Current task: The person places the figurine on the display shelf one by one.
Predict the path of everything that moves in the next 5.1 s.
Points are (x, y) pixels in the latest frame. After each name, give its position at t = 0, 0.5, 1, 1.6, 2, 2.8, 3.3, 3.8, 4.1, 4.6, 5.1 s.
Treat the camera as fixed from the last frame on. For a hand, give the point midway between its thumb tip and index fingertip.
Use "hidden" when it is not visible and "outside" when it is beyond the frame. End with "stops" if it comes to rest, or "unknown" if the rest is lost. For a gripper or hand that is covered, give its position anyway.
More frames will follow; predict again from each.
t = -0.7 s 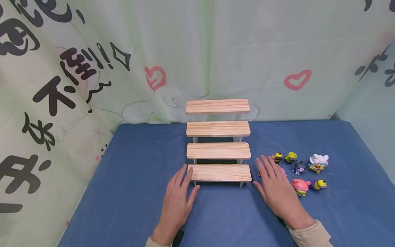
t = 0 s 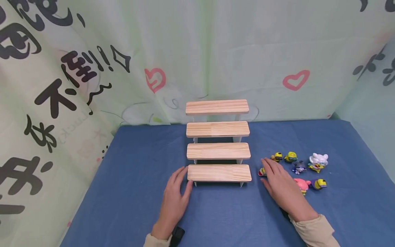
yellow minion figurine with brown hat: (263, 172) (263, 172) (263, 172) (263, 172) (263, 171) (263, 169) (262, 167) (262, 166) (262, 164) (260, 162) (262, 152)
right hand: (264, 170) (265, 170) (266, 168) (265, 168) (264, 168) (264, 167) (265, 165) (263, 164) (263, 163) (261, 160) (262, 152)

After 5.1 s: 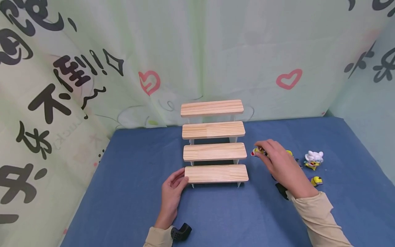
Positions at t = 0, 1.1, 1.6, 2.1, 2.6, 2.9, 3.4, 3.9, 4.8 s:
yellow minion figurine with brown hat: (257, 152) (250, 142) (245, 138) (240, 130) (232, 126) (227, 124) (219, 121) (211, 116) (202, 108)
right hand: (258, 151) (252, 143) (247, 138) (241, 131) (233, 128) (228, 126) (221, 122) (213, 116) (202, 108)

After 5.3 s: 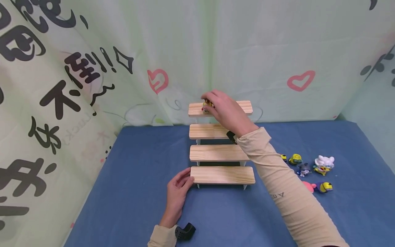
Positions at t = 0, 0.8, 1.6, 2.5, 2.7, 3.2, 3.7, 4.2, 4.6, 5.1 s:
right hand: (207, 106) (205, 103) (207, 103) (214, 101) (215, 103) (222, 111) (233, 119) (239, 127) (244, 133) (253, 139)

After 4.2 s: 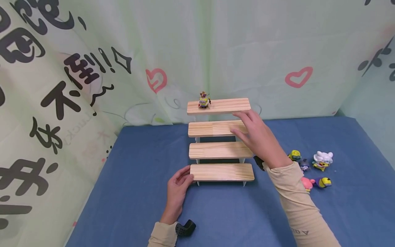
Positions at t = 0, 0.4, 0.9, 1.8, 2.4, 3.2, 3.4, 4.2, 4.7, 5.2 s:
right hand: (237, 124) (242, 129) (251, 135) (267, 145) (277, 151) (278, 151) (278, 150) (281, 154) stops

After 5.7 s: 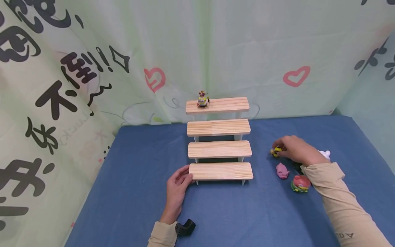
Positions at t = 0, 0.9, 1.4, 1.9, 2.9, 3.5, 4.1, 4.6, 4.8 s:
yellow and black minion figurine: (276, 151) (270, 143) (264, 137) (260, 132) (252, 123) (246, 114) (243, 108) (236, 103) (234, 102)
right hand: (278, 153) (272, 144) (266, 138) (263, 133) (255, 125) (250, 117) (246, 109) (240, 104) (238, 103)

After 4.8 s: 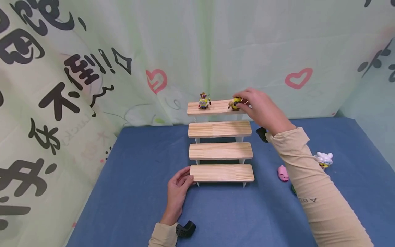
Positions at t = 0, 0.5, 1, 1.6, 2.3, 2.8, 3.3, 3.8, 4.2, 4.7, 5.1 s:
right hand: (240, 105) (237, 101) (235, 99) (235, 98) (247, 97) (254, 101) (259, 108) (269, 118) (274, 125) (279, 135) (283, 142)

